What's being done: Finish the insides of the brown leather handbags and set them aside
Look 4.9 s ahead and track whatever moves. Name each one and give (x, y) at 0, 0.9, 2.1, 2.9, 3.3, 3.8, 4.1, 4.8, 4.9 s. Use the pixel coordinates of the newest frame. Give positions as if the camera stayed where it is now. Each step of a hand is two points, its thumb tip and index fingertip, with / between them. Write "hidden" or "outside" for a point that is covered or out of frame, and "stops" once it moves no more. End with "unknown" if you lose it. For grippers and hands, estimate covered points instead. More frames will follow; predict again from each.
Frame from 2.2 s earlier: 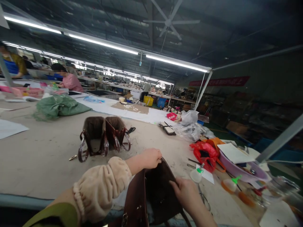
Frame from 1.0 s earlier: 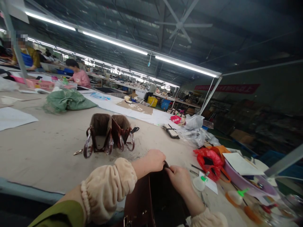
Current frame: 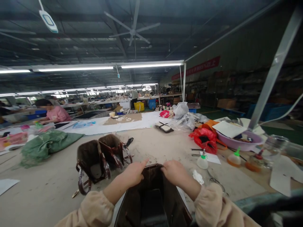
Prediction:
brown leather handbag: (152, 197) (159, 197) (162, 198) (155, 197) (154, 198) (152, 203) (154, 201) stops
left hand: (142, 177)/(147, 159) (155, 169)/(153, 169) (155, 165)/(152, 168) (150, 174)/(147, 170) (150, 170)/(146, 171) (146, 171)/(143, 173) (146, 170)/(148, 163) (150, 167)/(152, 165) (150, 166)/(152, 165)
right hand: (162, 168)/(165, 171) (162, 166)/(164, 169) (159, 168)/(159, 166) stops

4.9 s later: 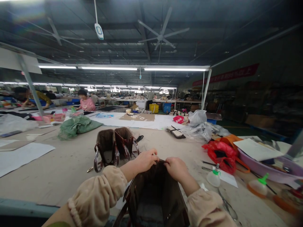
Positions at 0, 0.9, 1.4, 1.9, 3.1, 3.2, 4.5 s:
brown leather handbag: (156, 195) (156, 193) (157, 192) (157, 191) (151, 186) (151, 186) (155, 187)
left hand: (156, 163)/(158, 162) (157, 161)/(157, 162) (157, 159)/(157, 161) (156, 158)/(156, 160) (154, 160)/(155, 155) (155, 161)/(155, 158) (161, 159)/(160, 161)
right hand: (166, 163)/(167, 166) (166, 162)/(167, 166) (165, 162)/(167, 166) (165, 161)/(166, 165) (161, 159)/(162, 161) (161, 159)/(162, 161) (163, 160)/(162, 161)

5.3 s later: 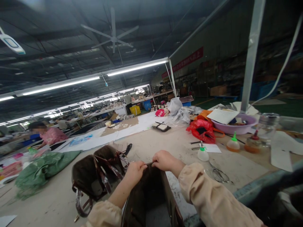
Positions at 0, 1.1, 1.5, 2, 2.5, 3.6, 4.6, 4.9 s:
brown leather handbag: (151, 199) (153, 200) (155, 199) (154, 199) (153, 200) (152, 190) stops
left hand: (146, 166)/(145, 171) (145, 164)/(145, 167) (147, 165)/(147, 168) (147, 165)/(146, 168) (151, 165)/(147, 168) (149, 161)/(146, 164) stops
right hand: (153, 165)/(154, 164) (154, 165)/(154, 165) (160, 157)/(158, 156) (155, 162)/(155, 163) (158, 183)/(156, 167) (163, 176)/(157, 166) (147, 157)/(147, 160) (148, 159)/(149, 162)

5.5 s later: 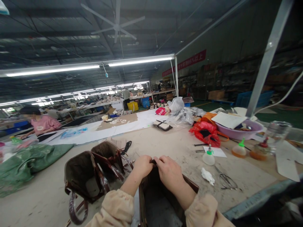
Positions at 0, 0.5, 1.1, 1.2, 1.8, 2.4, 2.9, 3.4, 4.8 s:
right hand: (160, 165)/(155, 158) (162, 171)/(156, 166) (161, 164)/(158, 162) (162, 166)/(160, 169) (156, 161)/(156, 165) (158, 162)/(156, 163) (157, 161)/(156, 164) (157, 163)/(152, 162) (159, 165)/(152, 158)

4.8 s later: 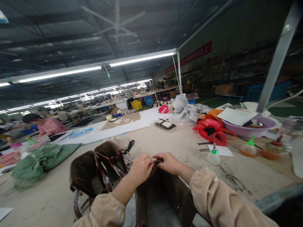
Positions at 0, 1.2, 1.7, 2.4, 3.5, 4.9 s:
right hand: (159, 165)/(152, 158) (160, 162)/(157, 162) (159, 167)/(159, 168) (158, 162)/(158, 164) (159, 162)/(160, 166) (157, 162)/(157, 164)

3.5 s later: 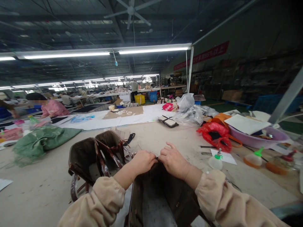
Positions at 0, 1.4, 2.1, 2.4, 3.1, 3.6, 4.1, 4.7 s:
brown leather handbag: (161, 194) (161, 195) (161, 197) (162, 195) (163, 191) (163, 188) (164, 189) (166, 189)
left hand: (157, 161)/(152, 162) (155, 159)/(155, 161) (155, 162)/(155, 164) (155, 160)/(156, 163) (153, 156)/(155, 158) (153, 156)/(154, 157) (154, 156)/(154, 157) (156, 156)/(155, 157)
right hand: (162, 160)/(162, 163) (160, 159)/(160, 161) (162, 163)/(160, 165) (162, 160)/(161, 161) (162, 155)/(160, 157) (161, 157)/(159, 149) (161, 155)/(161, 160) (161, 163)/(164, 163)

